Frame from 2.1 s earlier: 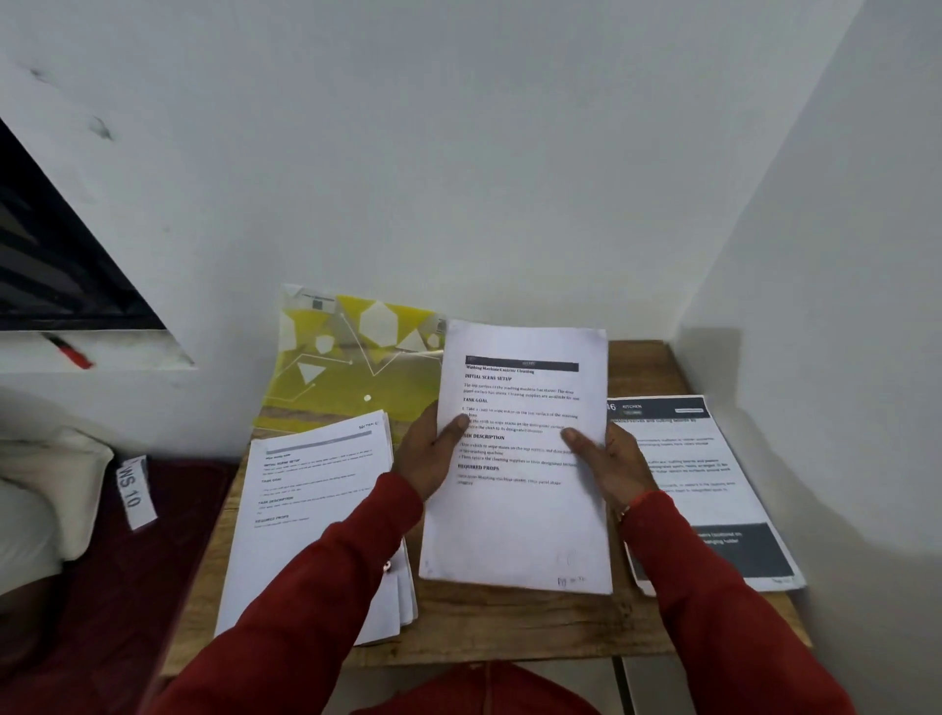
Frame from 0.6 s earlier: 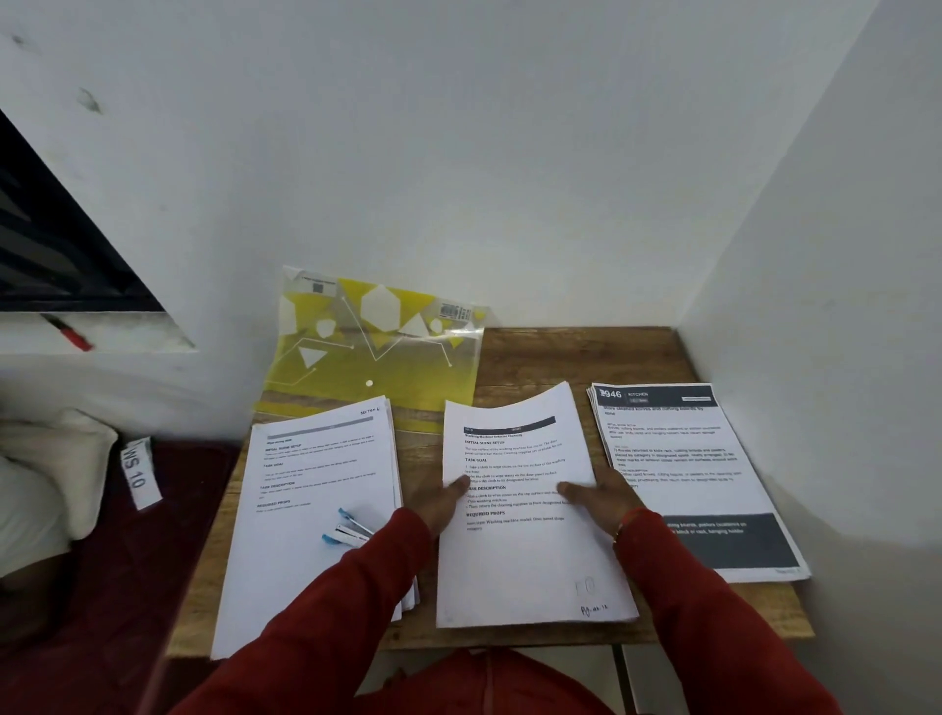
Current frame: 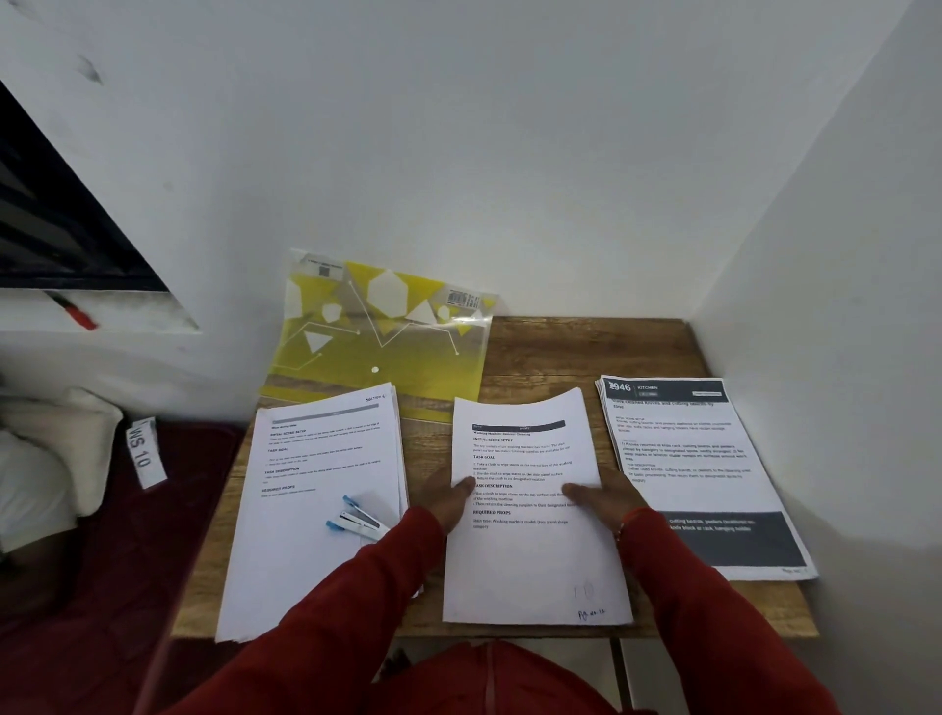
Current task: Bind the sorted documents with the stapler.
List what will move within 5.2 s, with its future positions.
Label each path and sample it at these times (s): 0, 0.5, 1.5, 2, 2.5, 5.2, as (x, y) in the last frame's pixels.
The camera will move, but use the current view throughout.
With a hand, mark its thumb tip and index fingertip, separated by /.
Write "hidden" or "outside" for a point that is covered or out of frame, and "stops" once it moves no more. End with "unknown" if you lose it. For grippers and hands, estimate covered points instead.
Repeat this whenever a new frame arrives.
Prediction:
small blue and white stapler: (361, 522) (361, 522) (361, 522) (361, 522) (437, 399) hidden
right hand: (565, 487)/(568, 473) (468, 420)/(493, 390) (444, 406)/(465, 387) unknown

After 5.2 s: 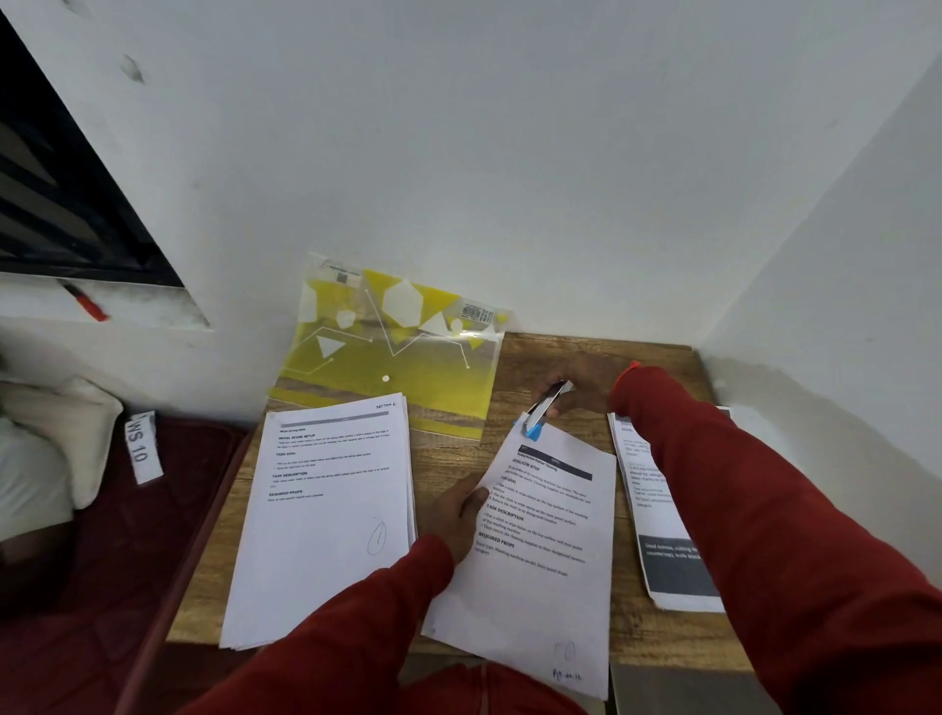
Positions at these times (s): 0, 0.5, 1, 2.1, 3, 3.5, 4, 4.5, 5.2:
white paper stack with thin dark header: hidden (534, 542) (534, 545) (533, 529) (524, 523) (524, 523) (524, 523) (529, 530) (510, 487)
small blue and white stapler: hidden (541, 406) hidden (558, 397) (438, 445) (446, 420) (445, 433) stops

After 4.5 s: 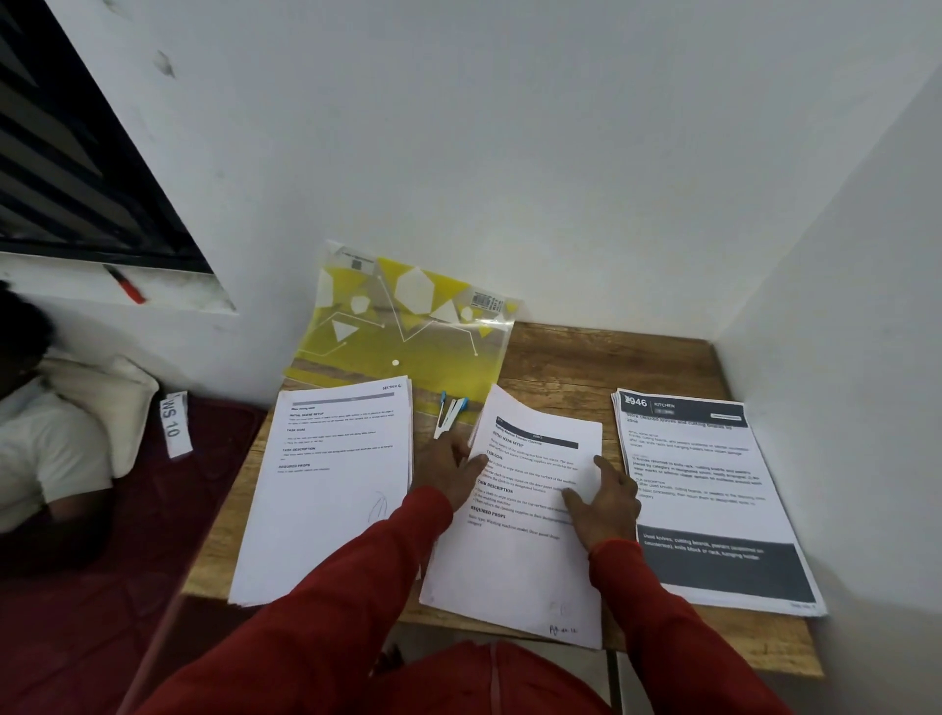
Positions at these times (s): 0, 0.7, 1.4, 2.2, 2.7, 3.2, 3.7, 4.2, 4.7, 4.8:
white paper stack with thin dark header: (525, 513) (506, 468) (380, 471) (338, 490) (331, 481) stops
paper stack with wide dark header and footer: (708, 494) (708, 494) (708, 494) (708, 494) (708, 494) (708, 494) (708, 494) (708, 494) (694, 489) (684, 491)
left hand: (482, 457)/(465, 458) (443, 420)/(429, 400) (307, 474)/(296, 450) (272, 500)/(254, 474) (363, 475)/(357, 438) (504, 477)/(510, 444) (600, 482)/(598, 457) (633, 486)/(636, 467) (629, 490)/(617, 463) (621, 483)/(609, 460)
right hand: (565, 495)/(595, 464) (563, 456)/(569, 444) (424, 457)/(434, 417) (389, 475)/(405, 444) (485, 438)/(483, 415) (619, 453)/(621, 433) (697, 469)/(738, 447) (691, 472)/(738, 450) (682, 474)/(723, 451) (676, 477)/(716, 455)

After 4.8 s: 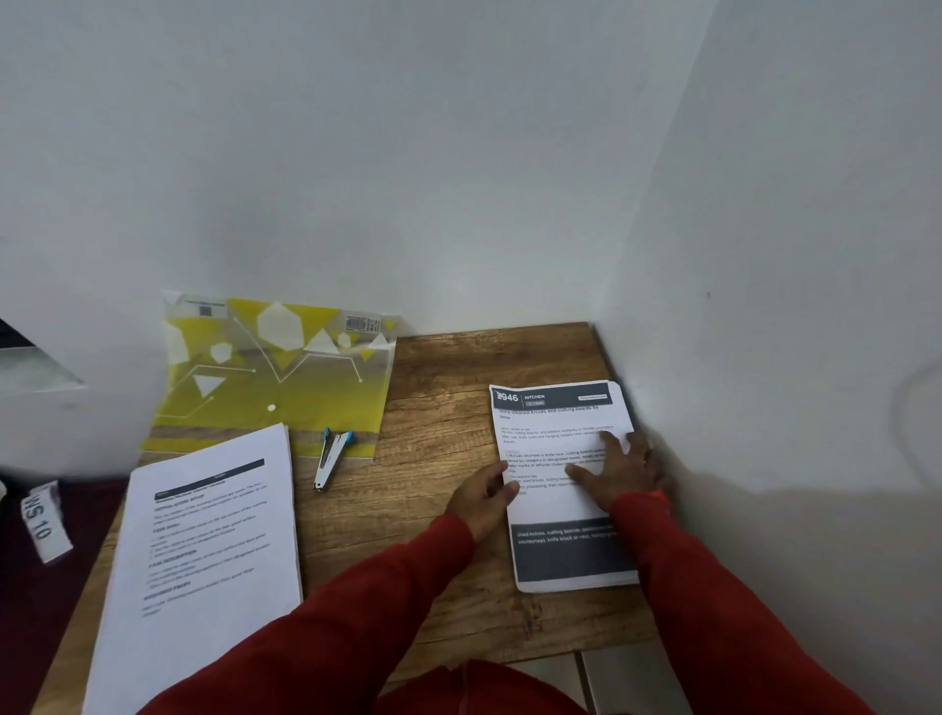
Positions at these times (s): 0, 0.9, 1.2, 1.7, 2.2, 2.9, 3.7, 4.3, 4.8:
paper stack with wide dark header and footer: (573, 479) (469, 522) (465, 449) (456, 427) (455, 424) (461, 423) (449, 511) stops
small blue and white stapler: (331, 457) (331, 457) (331, 457) (331, 457) (331, 457) (331, 457) (331, 457) (331, 457) (305, 436)
left hand: (512, 486)/(502, 463) (413, 494)/(412, 488) (410, 440)/(402, 419) (389, 442)/(383, 425) (393, 440)/(384, 420) (394, 450)/(392, 430) (396, 510)/(396, 493) (384, 514)/(383, 498) (386, 509)/(385, 493)
right hand: (567, 466)/(602, 434) (501, 490)/(528, 454) (520, 437)/(530, 410) (509, 427)/(525, 398) (506, 426)/(521, 400) (511, 434)/(523, 411) (495, 500)/(515, 468) (346, 465)/(310, 441) (309, 448)/(300, 434)

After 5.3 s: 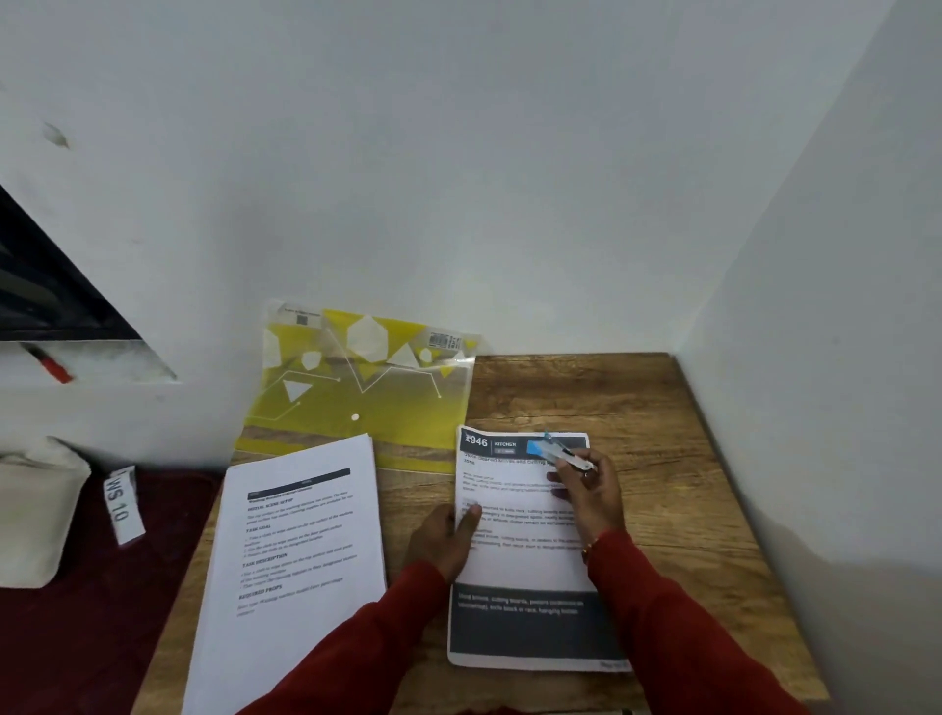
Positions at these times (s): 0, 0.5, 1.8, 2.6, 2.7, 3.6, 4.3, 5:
paper stack with wide dark header and footer: (531, 538) (531, 537) (523, 433) (538, 449) (539, 453) (516, 519) (534, 450) (526, 479)
small blue and white stapler: (561, 454) (567, 464) (630, 441) (643, 467) (635, 471) (604, 500) (649, 462) (623, 474)
left hand: (476, 502)/(473, 513) (473, 462)/(468, 461) (457, 423)/(462, 423) (472, 457)/(470, 442) (471, 464)/(474, 450) (458, 505)/(460, 492) (460, 456)/(463, 440) (461, 457)/(463, 449)
right hand: (557, 466)/(568, 455) (557, 486)/(574, 463) (592, 437)/(606, 426) (603, 459)/(614, 445) (600, 464)/(608, 446) (579, 513)/(580, 503) (612, 450)/(621, 442) (595, 475)/(606, 454)

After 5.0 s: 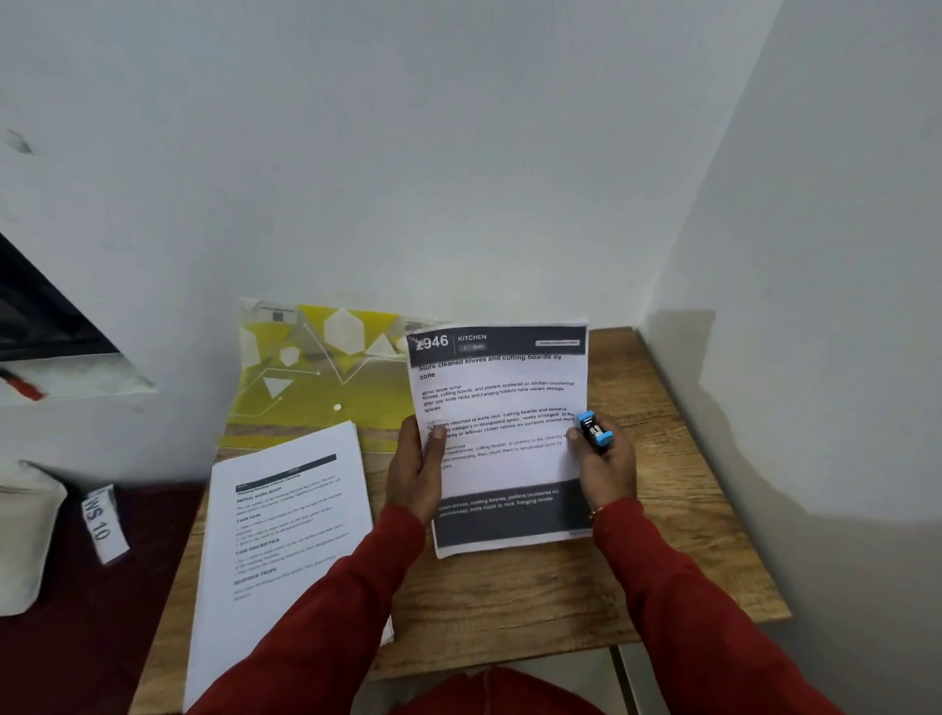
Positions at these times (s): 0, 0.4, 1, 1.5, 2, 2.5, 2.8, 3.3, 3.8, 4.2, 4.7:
paper stack with wide dark header and footer: (503, 439) (499, 461) (503, 482) (501, 513) stops
small blue and white stapler: (593, 431) (586, 443) (577, 457) (560, 448) (554, 457) (465, 434) (452, 438) (441, 435) (448, 443) stops
left hand: (441, 423)/(442, 417) (436, 399)/(435, 392) (443, 432)/(435, 420) (425, 465)/(414, 450) (424, 480)/(424, 459) (427, 473)/(422, 458) (428, 472)/(416, 456) (426, 470)/(415, 454) (431, 476)/(420, 459) (432, 482)/(428, 459) (424, 468)/(424, 458)
right hand: (568, 434)/(576, 414) (563, 448)/(564, 432) (565, 471)/(561, 457) (554, 457)/(552, 448) (557, 463)/(554, 453) (478, 439)/(451, 415) (467, 440)/(440, 419) (458, 436)/(432, 425) (463, 444)/(433, 425) stops

